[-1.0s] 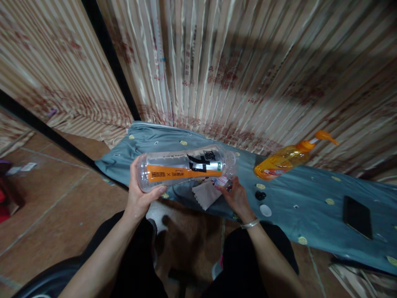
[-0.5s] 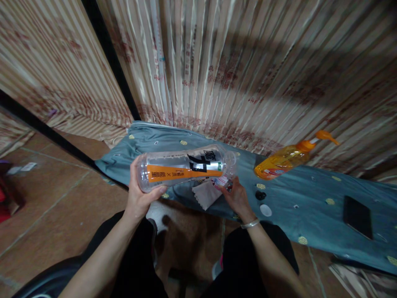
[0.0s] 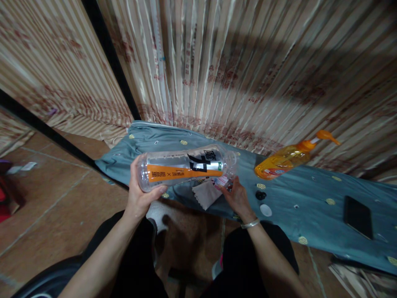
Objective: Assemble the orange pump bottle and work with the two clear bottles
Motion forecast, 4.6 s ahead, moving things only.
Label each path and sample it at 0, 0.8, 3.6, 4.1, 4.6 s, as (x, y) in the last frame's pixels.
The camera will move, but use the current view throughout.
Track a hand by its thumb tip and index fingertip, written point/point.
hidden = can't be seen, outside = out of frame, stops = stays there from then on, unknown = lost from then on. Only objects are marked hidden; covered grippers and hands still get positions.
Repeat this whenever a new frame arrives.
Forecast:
left hand: (166, 186)/(145, 156) (167, 186)/(146, 157) (166, 186)/(150, 161) (166, 186)/(152, 170) (167, 188)/(149, 160)

